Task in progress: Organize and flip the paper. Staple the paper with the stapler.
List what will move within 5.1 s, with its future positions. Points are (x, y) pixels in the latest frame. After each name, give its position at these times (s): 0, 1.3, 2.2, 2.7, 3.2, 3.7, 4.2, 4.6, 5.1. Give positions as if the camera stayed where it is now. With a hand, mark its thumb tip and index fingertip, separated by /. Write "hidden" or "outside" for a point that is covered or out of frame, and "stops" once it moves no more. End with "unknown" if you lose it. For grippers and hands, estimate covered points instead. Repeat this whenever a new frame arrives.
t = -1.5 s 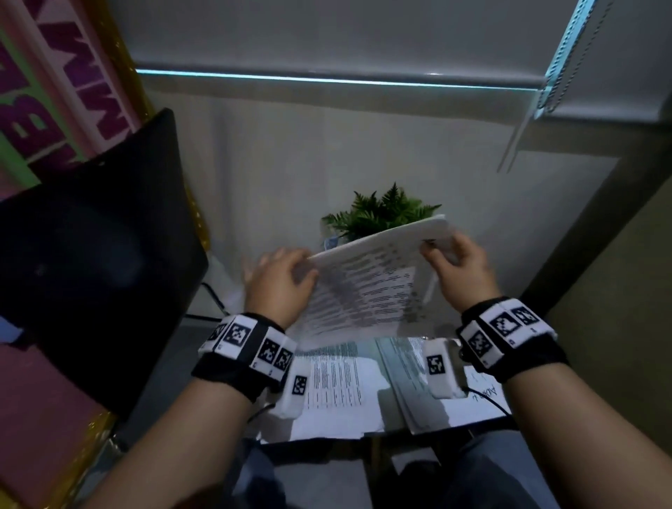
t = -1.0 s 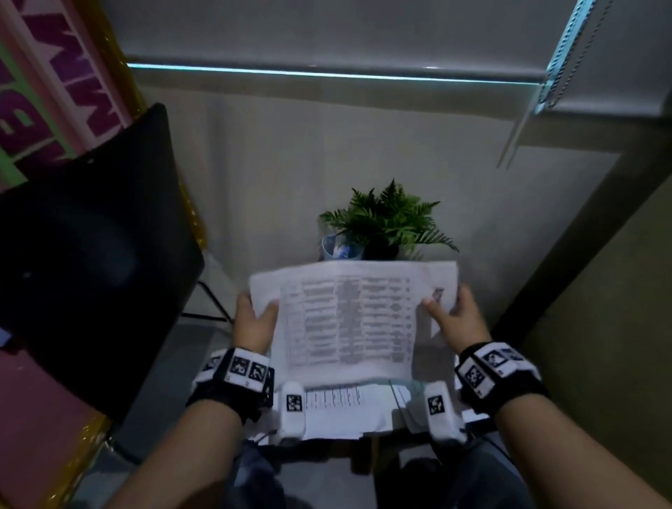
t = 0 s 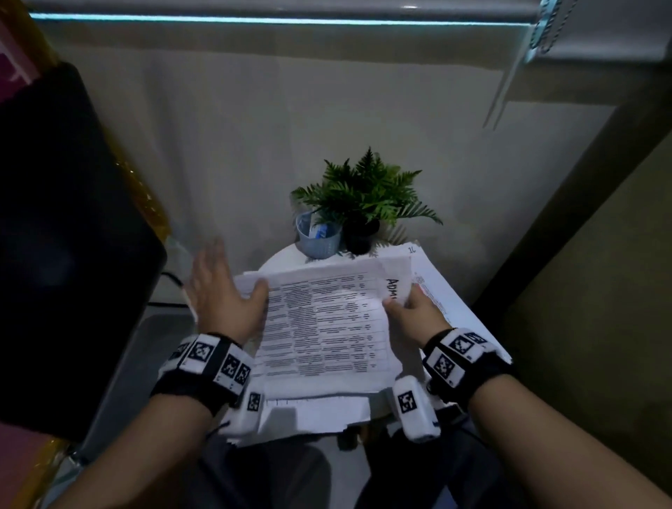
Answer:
paper set marked ADMIN: (318, 327) (325, 338) (275, 360) (324, 354) (322, 274) (401, 338) (407, 301) stops
paper set marked Task List: (315, 415) (315, 415) (315, 415) (315, 415) (315, 415) (315, 415) (315, 415) (290, 321) (271, 312)
red stapler: hidden (425, 274) (415, 253) (444, 239) (393, 295) (437, 301) (435, 310) (428, 296) (374, 308)
left hand: (264, 280)/(222, 244) (337, 278)/(346, 262) (352, 298)/(367, 270) (302, 292)/(298, 295) (258, 248)/(259, 239) (270, 316)/(268, 316) (256, 325)/(230, 320) (231, 310)/(234, 308) (197, 275)/(202, 275)
right hand: (380, 294)/(381, 290) (415, 279)/(428, 270) (419, 223)/(398, 240) (435, 206)/(428, 221) (385, 261)/(374, 267) (419, 277)/(425, 299) (417, 290)/(431, 315) (409, 271)/(424, 298) (361, 280)/(358, 301)

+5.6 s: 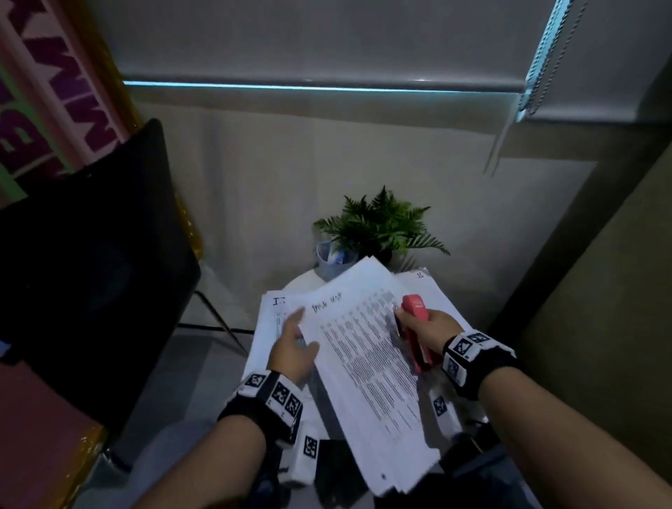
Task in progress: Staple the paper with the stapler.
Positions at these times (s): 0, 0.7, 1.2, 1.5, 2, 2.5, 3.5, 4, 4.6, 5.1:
red stapler: (416, 330) (359, 353) (332, 343) (330, 340) (329, 339) (328, 336) (330, 334) (353, 334) (342, 330) (343, 328)
left hand: (315, 341)/(303, 309) (316, 373)/(316, 342) (318, 378)/(317, 345) (318, 376)/(318, 344) (319, 378)/(318, 345) (321, 377)/(318, 342) (320, 376)/(318, 341) (319, 369)/(317, 349) (319, 377)/(330, 338) (322, 378)/(331, 338)
right hand: (397, 308)/(407, 328) (350, 353)/(366, 339) (332, 349)/(335, 335) (328, 345)/(333, 334) (324, 344)/(332, 335) (324, 338)/(331, 330) (327, 335)/(334, 329) (347, 336)/(359, 327) (341, 334)/(346, 325) (343, 334)/(347, 325)

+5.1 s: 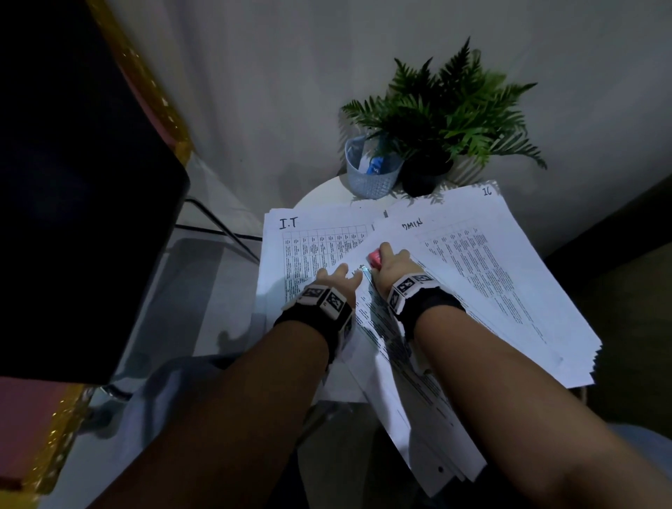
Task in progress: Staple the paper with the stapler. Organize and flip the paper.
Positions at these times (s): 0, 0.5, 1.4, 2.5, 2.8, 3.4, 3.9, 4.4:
paper set marked Task List: (397, 341) (397, 341) (397, 341) (399, 323) (411, 348) (422, 375) (417, 374) (417, 385)
left hand: (345, 321)/(357, 272) (345, 323)/(358, 270) (347, 313)/(359, 267) (342, 260)/(345, 251) (368, 276)/(376, 260) (384, 295)/(402, 260) (382, 299)/(394, 267) (409, 250)/(402, 251)
right hand: (374, 270)/(380, 259) (373, 269)/(381, 256) (375, 258)/(386, 251) (460, 242)/(466, 239) (405, 230)/(406, 255) (425, 256)/(436, 277) (425, 250)/(434, 271) (442, 238)/(444, 250)

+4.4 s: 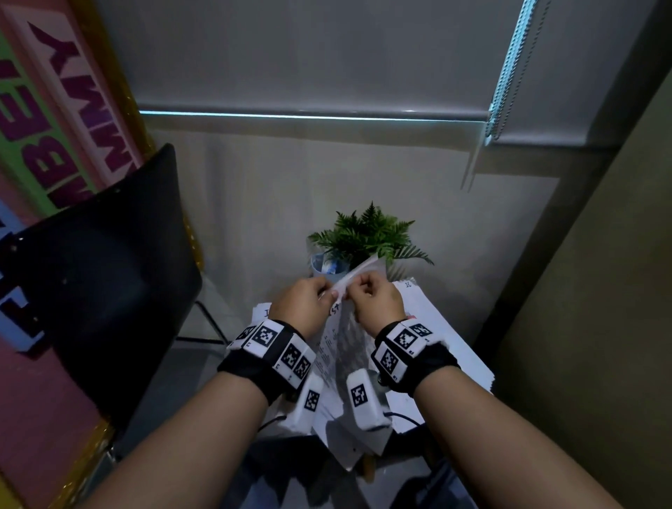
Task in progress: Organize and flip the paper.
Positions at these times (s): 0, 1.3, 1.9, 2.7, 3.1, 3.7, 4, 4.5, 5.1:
paper set marked Task List: (341, 346) (360, 328) (335, 338) (338, 341) (344, 339) (365, 332) (366, 325) (357, 282) (349, 275)
left hand: (334, 286)/(334, 291) (329, 317)/(331, 282) (329, 322)/(331, 287) (331, 324)/(333, 287) (332, 324)/(339, 288) (326, 323)/(324, 294) (320, 316)/(325, 280) (309, 267)/(314, 249) (302, 238)/(255, 211)
right hand: (351, 283)/(352, 287) (434, 298)/(435, 308) (335, 326)/(343, 332) (340, 328)/(344, 330) (350, 313)/(349, 316) (500, 300)/(499, 303) (521, 302)/(516, 307) (411, 281)/(416, 266) (379, 239)/(391, 232)

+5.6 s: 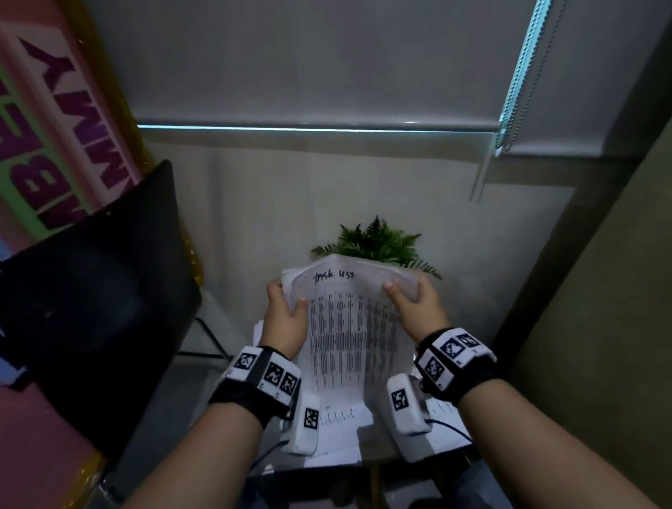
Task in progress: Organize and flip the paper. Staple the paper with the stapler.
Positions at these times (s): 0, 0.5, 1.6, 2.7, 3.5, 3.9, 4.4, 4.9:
paper set marked Task List: (349, 336) (338, 315) (334, 316) (335, 353) (344, 343) (346, 350) (343, 368) (328, 378)
red stapler: (428, 352) (428, 352) hidden hidden (426, 336) (393, 299) (423, 281) (408, 283)
left hand: (302, 291)/(289, 279) (297, 273)/(299, 261) (272, 331)/(265, 322) (350, 301)/(358, 284) (347, 313)/(352, 296) (349, 310)/(354, 292) (353, 315)/(359, 294) (361, 318)/(366, 286)
right hand: (386, 277)/(405, 264) (379, 269)/(413, 211) (391, 311)/(396, 314) (379, 312)/(379, 315) (418, 336)/(428, 332) (391, 305)/(394, 288) (416, 252)/(415, 264) (406, 254)/(389, 274)

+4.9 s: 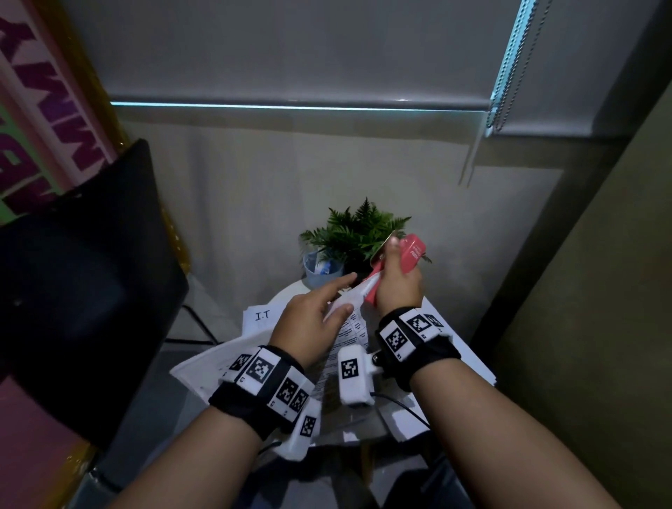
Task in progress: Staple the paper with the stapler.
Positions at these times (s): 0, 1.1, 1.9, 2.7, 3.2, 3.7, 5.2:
paper set marked Task List: (315, 362) (359, 344) (399, 318) stops
paper set marked I.T: (260, 319) (260, 319) (260, 319) (279, 307) (361, 368) (345, 387) (345, 387)
red stapler: (397, 265) (401, 332) (425, 335) (362, 321) (387, 333) (348, 341) (317, 347)
left hand: (350, 302)/(354, 270) (283, 319)/(284, 326) (276, 367)/(243, 362) (219, 301)/(220, 299) (311, 351)/(285, 312) (304, 375)/(298, 347) (305, 383)/(303, 350)
right hand: (395, 236)/(378, 257) (383, 308)/(387, 326) (407, 318)/(426, 339) (348, 303)/(350, 306) (364, 330)/(381, 335) (341, 352)/(352, 338) (314, 352)/(326, 349)

